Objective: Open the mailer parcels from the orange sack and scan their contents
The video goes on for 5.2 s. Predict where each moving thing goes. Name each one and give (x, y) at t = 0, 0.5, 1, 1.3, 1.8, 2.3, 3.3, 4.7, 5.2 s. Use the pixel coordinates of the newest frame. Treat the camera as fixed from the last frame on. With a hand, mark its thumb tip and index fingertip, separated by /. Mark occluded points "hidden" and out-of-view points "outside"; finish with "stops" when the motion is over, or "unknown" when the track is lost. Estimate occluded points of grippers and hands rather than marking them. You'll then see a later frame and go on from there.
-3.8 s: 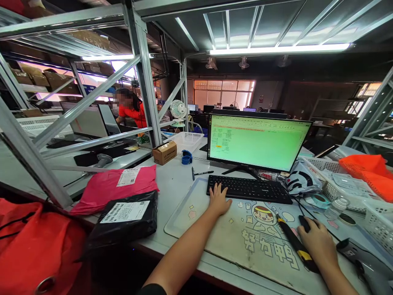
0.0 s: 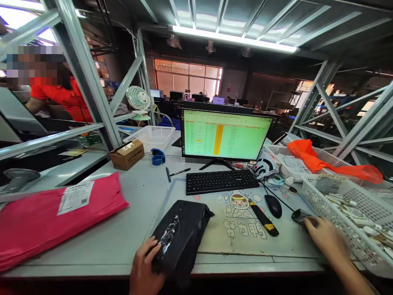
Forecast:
black plastic mailer: (181, 236) (182, 238) (187, 223) (204, 238) (202, 238) (204, 239) (194, 226) (198, 252) (197, 250)
black and yellow utility knife: (263, 219) (263, 219) (261, 216) (274, 226) (220, 253) (220, 270) (210, 245) (213, 270) (250, 215)
gray barcode scanner: (307, 220) (315, 234) stops
left hand: (161, 258)/(160, 246) (158, 265)/(161, 250) (169, 251)/(164, 232) (172, 268)/(189, 246) (193, 262)/(182, 233) (193, 273)/(181, 235) (190, 250)/(188, 259) (184, 284)/(179, 294) (185, 269)/(181, 279)
right hand: (300, 215)/(298, 220) (238, 185)/(239, 180) (263, 222)/(263, 213) (274, 233)/(267, 222) (228, 259)/(218, 249) (229, 279)/(220, 263) (219, 257)/(210, 244) (223, 279)/(210, 266) (252, 222)/(248, 206)

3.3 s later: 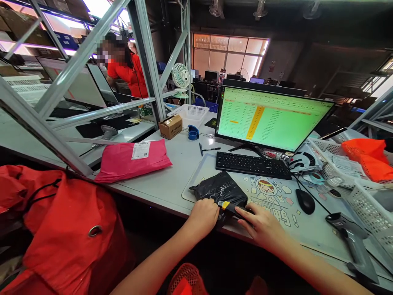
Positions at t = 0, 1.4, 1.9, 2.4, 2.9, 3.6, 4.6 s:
black plastic mailer: (221, 193) (223, 212) (223, 211) (220, 211) (220, 219) (222, 219) (214, 220)
black and yellow utility knife: (235, 210) (236, 227) (279, 198) (272, 206) stops
light blue product box: hidden hidden hidden hidden (220, 210) (224, 208) (214, 215)
left hand: (217, 208)/(215, 214) (212, 228)/(207, 233) (213, 219)/(209, 224) (223, 204)/(222, 207) (202, 193)/(195, 203) (201, 225)/(201, 221) (242, 240)/(237, 216)
right hand: (242, 221)/(235, 209) (244, 236)/(234, 224) (279, 204)/(278, 190) (239, 211)/(236, 201) (241, 225)/(248, 236) (249, 231)/(250, 236) (249, 226)/(244, 222)

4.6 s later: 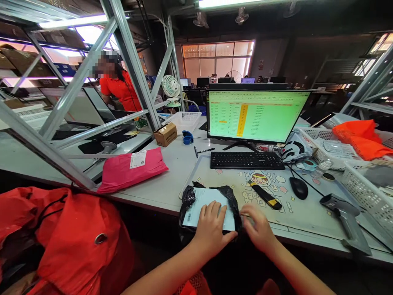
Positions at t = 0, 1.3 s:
light blue product box: (208, 208) (201, 190)
left hand: (235, 229)/(229, 206) (188, 190)/(186, 180)
right hand: (240, 214)/(236, 211) (220, 197)/(215, 183)

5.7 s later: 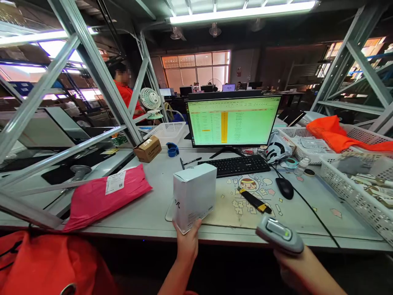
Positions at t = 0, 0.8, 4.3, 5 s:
pink plastic mailer: (109, 193) (109, 193) (163, 217) (161, 222)
black and yellow utility knife: (255, 202) (255, 202) (255, 202) (247, 196)
gray barcode scanner: (281, 238) (324, 208) stops
light blue product box: (195, 195) (171, 197) hidden hidden
left hand: (199, 217)/(179, 209) (179, 217)/(149, 214) (139, 223)/(141, 225) (132, 214)/(135, 223)
right hand: (279, 242)/(273, 229) (249, 177)/(249, 172) (274, 183)/(274, 180) (247, 196)/(250, 191)

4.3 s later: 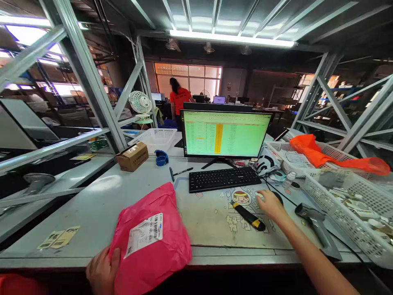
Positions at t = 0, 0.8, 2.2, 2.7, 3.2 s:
pink plastic mailer: (149, 239) (145, 246) (162, 266) outside outside
black and yellow utility knife: (249, 216) (242, 212) (253, 186) (273, 229) (273, 229)
left hand: (119, 249)/(121, 251) (111, 238)/(114, 249) (156, 222)/(152, 230) (202, 217)/(200, 228) (123, 194)/(114, 209)
right hand: (270, 198)/(268, 195) (243, 211)/(245, 206) (254, 191)/(254, 186) (199, 234)/(195, 225) (228, 262)/(229, 274)

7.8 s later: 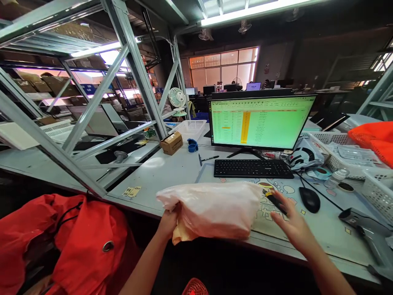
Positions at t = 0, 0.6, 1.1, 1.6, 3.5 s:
black and yellow utility knife: (277, 202) (266, 227) stops
translucent white plastic bag with brown item: hidden (221, 221) (215, 234) (212, 213) (221, 222)
right hand: (273, 213)/(271, 197) (237, 197)/(240, 179) (199, 201)/(197, 207) (267, 191)/(267, 193) (323, 151)/(313, 155)

